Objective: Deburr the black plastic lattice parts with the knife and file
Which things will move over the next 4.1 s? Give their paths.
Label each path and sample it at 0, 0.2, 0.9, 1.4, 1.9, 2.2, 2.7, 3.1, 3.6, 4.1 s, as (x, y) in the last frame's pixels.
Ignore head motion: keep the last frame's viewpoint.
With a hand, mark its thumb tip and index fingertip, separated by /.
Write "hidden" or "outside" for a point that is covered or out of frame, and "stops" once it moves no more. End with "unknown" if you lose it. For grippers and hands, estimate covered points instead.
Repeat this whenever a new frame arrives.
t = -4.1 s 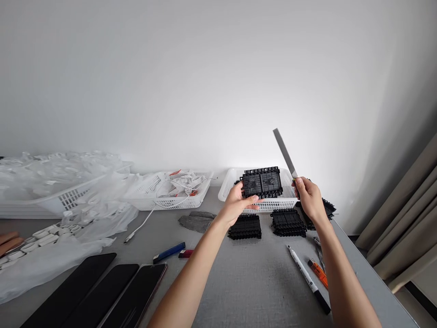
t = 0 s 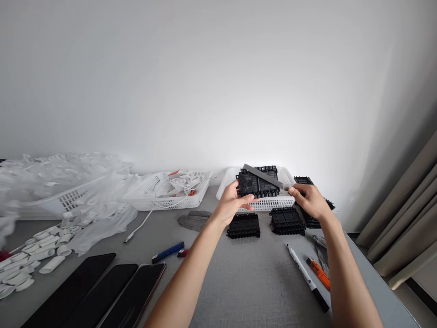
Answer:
flat metal file with black and yellow handle: (272, 181) (283, 178) (269, 181) (282, 178) (282, 183) (271, 185) (284, 179) (289, 180) (290, 175) (280, 165)
right hand: (289, 189)/(292, 199) (296, 186)/(300, 199) (285, 189)/(289, 198) (296, 188)/(299, 197) (295, 190)/(298, 197) (287, 190)/(289, 195) (300, 188)/(303, 196) (303, 189)/(305, 200) (304, 184)/(301, 196) (279, 183)/(279, 187)

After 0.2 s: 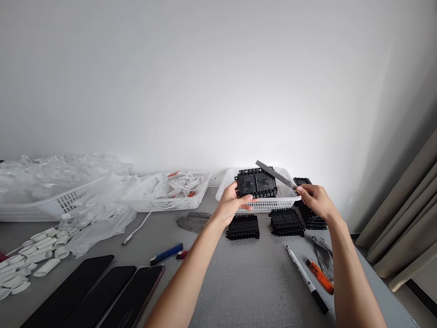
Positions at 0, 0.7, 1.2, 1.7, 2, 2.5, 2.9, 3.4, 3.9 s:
flat metal file with black and yellow handle: (282, 179) (269, 182) (281, 179) (281, 184) (270, 186) (283, 180) (288, 181) (290, 176) (279, 166)
right hand: (295, 187)/(300, 200) (284, 190)/(288, 199) (295, 189)/(298, 198) (294, 191)/(297, 198) (286, 191)/(288, 196) (299, 189)/(302, 197) (302, 190)/(304, 201) (303, 185)/(300, 197) (278, 184)/(278, 188)

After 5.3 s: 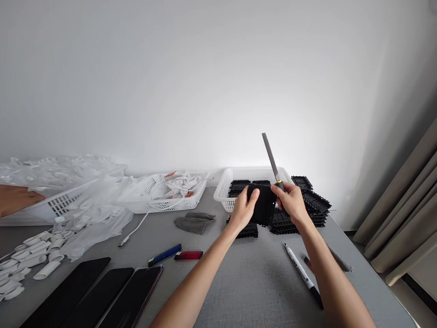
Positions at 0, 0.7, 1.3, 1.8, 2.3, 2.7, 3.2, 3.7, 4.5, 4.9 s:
black plastic lattice plate: (262, 204) (251, 195) (248, 193) (245, 192) (247, 193) (248, 194) (259, 203) (263, 194) (259, 192) (257, 192)
flat metal file with black and yellow handle: (274, 167) (255, 183) (259, 179) (265, 176) (258, 173) (270, 172) (280, 170) (287, 165) (263, 187) (270, 185)
left hand: (258, 190)/(257, 194) (247, 185)/(246, 183) (243, 185)/(239, 184) (242, 184)/(236, 182) (241, 183)/(238, 184) (241, 186)/(232, 179) (257, 195)/(249, 187) (263, 199)/(253, 186) (261, 204)/(253, 182) (258, 203)/(252, 183)
right hand: (270, 185)/(273, 193) (266, 191)/(279, 207) (268, 189)/(277, 205) (272, 187)/(276, 201) (269, 184)/(272, 201) (261, 197)/(272, 195) (269, 194)/(281, 193) (277, 185)/(286, 190) (273, 192)/(283, 204) (282, 191)/(288, 200)

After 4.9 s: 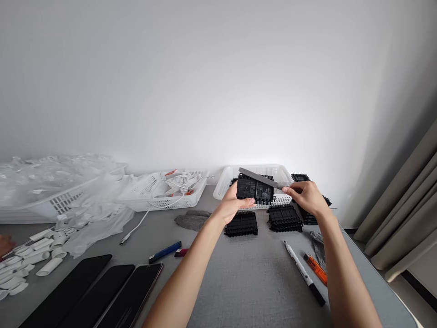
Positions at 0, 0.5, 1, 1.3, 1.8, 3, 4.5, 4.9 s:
black plastic lattice plate: (255, 190) (254, 189) (253, 189) (248, 187) (246, 186) (248, 185) stops
flat metal file with black and yellow handle: (268, 182) (267, 184) (267, 184) (282, 182) (285, 184) (282, 184) (263, 185) (274, 182)
right hand: (281, 188)/(287, 197) (282, 189)/(285, 195) (283, 189)/(286, 195) (293, 188)/(296, 196) (297, 189)/(301, 197) (294, 191)/(304, 201) (279, 191)/(294, 201) (288, 190)/(299, 201)

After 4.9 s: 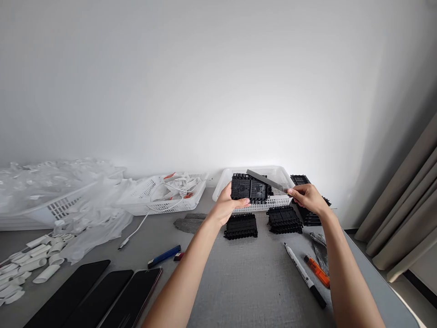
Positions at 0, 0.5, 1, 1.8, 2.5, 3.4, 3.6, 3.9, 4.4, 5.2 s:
black plastic lattice plate: (249, 188) (252, 186) (259, 200) (258, 204) (249, 199) (247, 197) (246, 198) (245, 197) (244, 195) (256, 196)
flat metal file with black and yellow handle: (274, 184) (271, 170) (284, 172) (278, 170) (252, 184) (251, 182) (253, 183) (251, 184) (249, 184) (266, 172)
left hand: (251, 200)/(245, 183) (253, 197)/(247, 183) (254, 192)/(248, 186) (262, 196)/(256, 190) (250, 189)/(245, 182) (246, 187)/(241, 184) (245, 187)/(240, 184) (244, 187)/(239, 183) (242, 187)/(237, 183) (249, 197)/(252, 202)
right hand: (288, 192)/(299, 202) (272, 185)/(277, 192) (270, 190)/(280, 186) (264, 187)/(277, 191) (264, 192)/(270, 204) (261, 191)/(266, 206) (265, 190)/(269, 204) (264, 191)/(268, 204) (260, 192)/(266, 207) (264, 185)/(269, 196)

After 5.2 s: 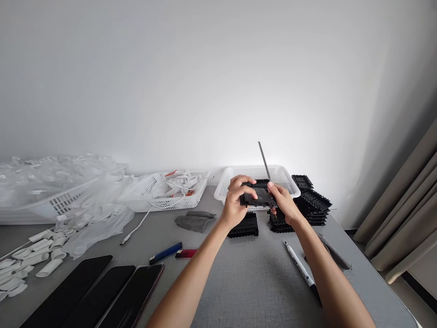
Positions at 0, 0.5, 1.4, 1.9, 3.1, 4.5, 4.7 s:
black plastic lattice plate: (257, 195) (265, 183) (255, 176) (256, 178) (246, 180) (257, 182) (254, 186)
flat metal file with black and yellow handle: (268, 171) (299, 175) (264, 185) (269, 189) (278, 187) (275, 178) (270, 178)
left hand: (251, 196)/(254, 201) (255, 187)/(259, 189) (248, 184)/(245, 175) (249, 185)/(247, 175) (238, 178)/(234, 177) (271, 207)/(255, 184) (271, 214)/(244, 179)
right hand: (267, 184)/(271, 195) (276, 180)/(288, 186) (277, 192)/(283, 204) (282, 194)/(293, 204) (292, 193)/(303, 204) (266, 190)/(273, 190) (263, 195)/(270, 194)

